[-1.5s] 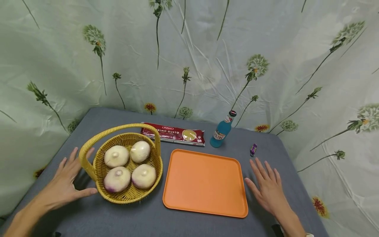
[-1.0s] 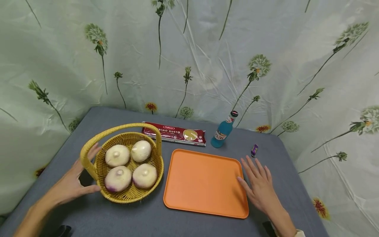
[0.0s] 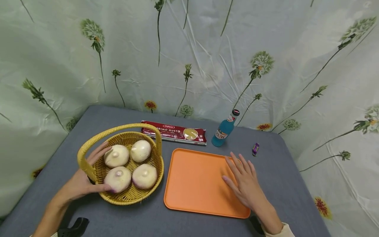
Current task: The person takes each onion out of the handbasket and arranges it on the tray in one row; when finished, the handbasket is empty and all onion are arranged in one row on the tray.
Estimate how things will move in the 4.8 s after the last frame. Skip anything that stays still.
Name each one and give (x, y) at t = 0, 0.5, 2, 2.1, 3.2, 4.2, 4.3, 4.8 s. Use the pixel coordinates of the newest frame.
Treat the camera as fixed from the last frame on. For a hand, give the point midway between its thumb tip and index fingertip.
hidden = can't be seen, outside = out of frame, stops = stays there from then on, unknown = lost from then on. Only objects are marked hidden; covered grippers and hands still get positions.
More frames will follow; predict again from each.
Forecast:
right hand: (223, 168) (210, 166) (163, 170) (158, 172) (139, 175) (137, 178) stops

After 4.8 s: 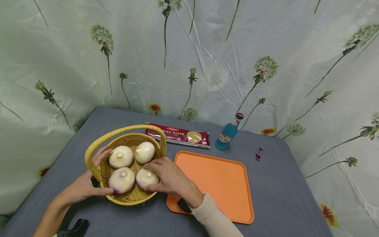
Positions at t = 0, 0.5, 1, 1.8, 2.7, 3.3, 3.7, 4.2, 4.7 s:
peeled white-purple onion: (147, 178) (148, 178) (147, 178) (155, 173) (180, 168) (206, 166) (216, 164) (226, 163) (234, 164)
right hand: (141, 179) (141, 179) (141, 178) (150, 175) (176, 169) (203, 168) (214, 166) (224, 164) (231, 164)

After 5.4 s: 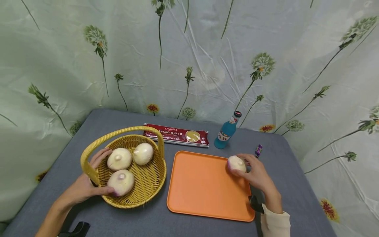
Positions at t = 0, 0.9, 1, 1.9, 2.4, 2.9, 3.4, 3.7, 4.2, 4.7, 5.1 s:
right hand: (234, 164) (236, 165) (236, 165) (237, 164) (237, 163) (223, 159) (196, 157) (181, 163) (158, 175) (132, 188) (119, 185)

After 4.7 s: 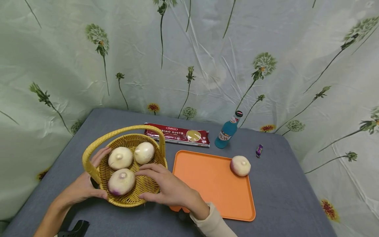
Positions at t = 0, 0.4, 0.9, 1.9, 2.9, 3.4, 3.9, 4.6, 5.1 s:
peeled white-purple onion: (121, 182) (121, 182) (122, 182) (122, 183) (124, 179) (133, 176) (144, 174) (166, 167) (185, 165)
right hand: (134, 187) (120, 184) (117, 184) (117, 183) (120, 179) (128, 177) (140, 176) (162, 169) (182, 166)

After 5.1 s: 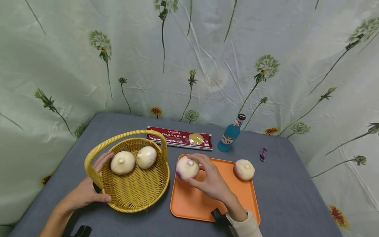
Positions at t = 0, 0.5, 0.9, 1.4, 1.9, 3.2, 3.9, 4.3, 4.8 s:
peeled white-purple onion: (187, 169) (200, 167) (211, 164) (222, 164) (225, 164) (224, 165) (224, 167) stops
right hand: (184, 169) (198, 168) (208, 165) (220, 164) (222, 164) (222, 166) (221, 168) (220, 167) (217, 167)

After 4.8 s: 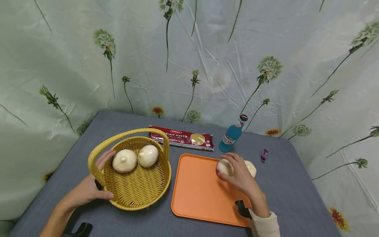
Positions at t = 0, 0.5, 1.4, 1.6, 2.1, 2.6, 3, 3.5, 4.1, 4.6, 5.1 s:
peeled white onion: (148, 155) (148, 155) (148, 155) (148, 155) (148, 155) (148, 155) (147, 157) (146, 159) (145, 162) (144, 165) (145, 171)
right hand: (218, 167) (204, 166) (167, 176) (158, 178) (139, 174) (134, 166) (135, 164) (138, 162) (139, 163) (136, 167) (139, 172)

